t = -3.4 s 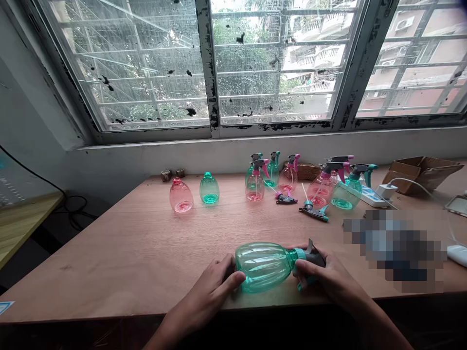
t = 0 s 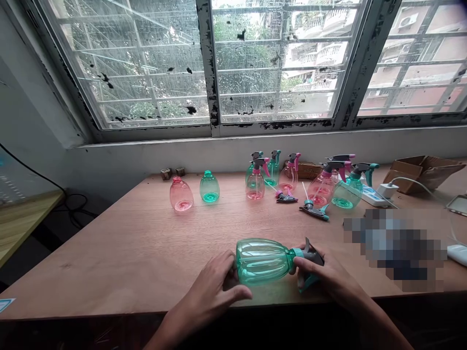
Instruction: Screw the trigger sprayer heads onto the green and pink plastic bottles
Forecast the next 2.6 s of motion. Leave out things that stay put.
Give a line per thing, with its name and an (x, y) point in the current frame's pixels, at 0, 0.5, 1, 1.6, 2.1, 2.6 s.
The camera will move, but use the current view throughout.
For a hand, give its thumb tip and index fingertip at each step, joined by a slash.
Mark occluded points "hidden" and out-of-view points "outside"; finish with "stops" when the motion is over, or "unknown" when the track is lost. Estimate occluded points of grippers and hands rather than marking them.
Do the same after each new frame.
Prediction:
gray and teal trigger sprayer head: (309, 257) (309, 256) (309, 257) (309, 257) (310, 253) (312, 247)
right hand: (292, 257)/(292, 262) (294, 258)/(293, 256) (293, 255)/(292, 256) (293, 257)/(291, 256) (299, 249)/(295, 249) (314, 251)/(300, 254)

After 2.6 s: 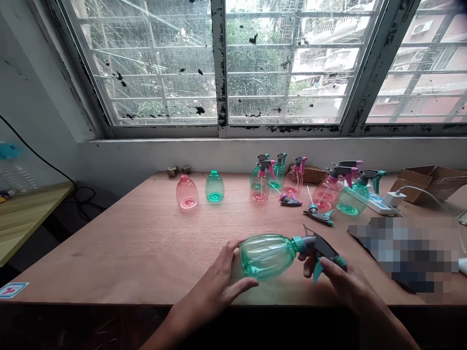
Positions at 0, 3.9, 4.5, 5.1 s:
green plastic bottle: (267, 256) (241, 182) stops
gray and teal trigger sprayer head: (320, 249) (243, 162) stops
green plastic bottle: (215, 188) (278, 213) (255, 220) (238, 222)
gray and teal trigger sprayer head: (318, 217) (308, 220) (302, 239) (303, 243)
left hand: (256, 282)/(249, 241) (296, 227)/(274, 196) (266, 233)/(256, 209) (243, 231)/(236, 212)
right hand: (321, 254)/(306, 255) (303, 227)/(299, 218) (303, 244)/(297, 225) (333, 232)/(341, 220)

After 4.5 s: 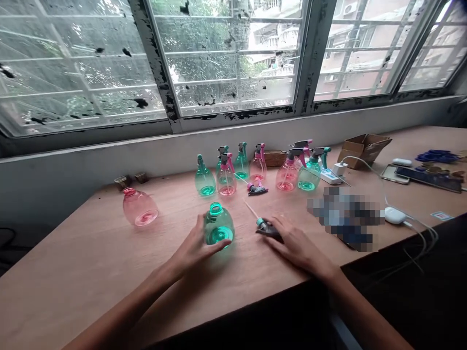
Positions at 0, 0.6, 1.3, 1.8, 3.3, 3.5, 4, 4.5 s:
green plastic bottle: (219, 227) (202, 231) (184, 251) (196, 261) (225, 271) (224, 267) stops
gray and teal trigger sprayer head: (269, 230) (270, 234) (271, 233) (294, 223) (275, 253) stops
left hand: (229, 240)/(218, 214) (207, 242)/(199, 222) (196, 262)/(173, 233) (196, 275)/(186, 248) (212, 292)/(202, 247) (221, 298)/(199, 245) (212, 285)/(197, 245) (215, 290)/(200, 247)
right hand: (268, 238)/(261, 220) (294, 218)/(300, 203) (273, 242)/(267, 225) (296, 225)/(291, 223) (256, 263)/(256, 256) stops

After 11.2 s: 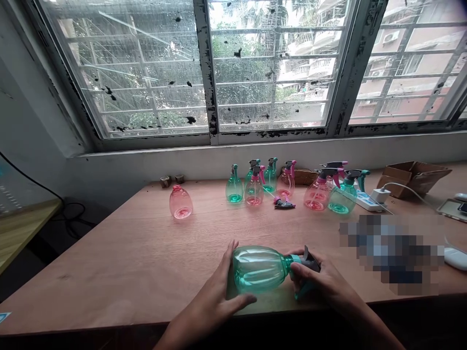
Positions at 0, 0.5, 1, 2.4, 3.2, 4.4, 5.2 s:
left hand: (253, 295)/(236, 241) (254, 301)/(235, 240) (253, 295)/(237, 242) (248, 279)/(235, 241) (255, 297)/(237, 243) (252, 290)/(236, 242) (254, 305)/(231, 239)

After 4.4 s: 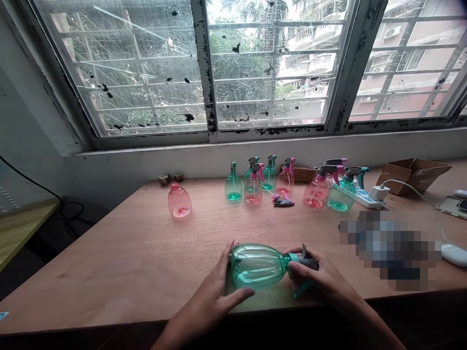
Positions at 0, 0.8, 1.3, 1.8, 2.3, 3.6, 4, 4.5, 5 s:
left hand: (251, 288)/(234, 240) (252, 303)/(230, 237) (253, 298)/(235, 240) (252, 295)/(234, 240) (251, 288)/(234, 239) (252, 294)/(233, 239) (252, 294)/(234, 239) (252, 290)/(237, 241) (254, 303)/(234, 240)

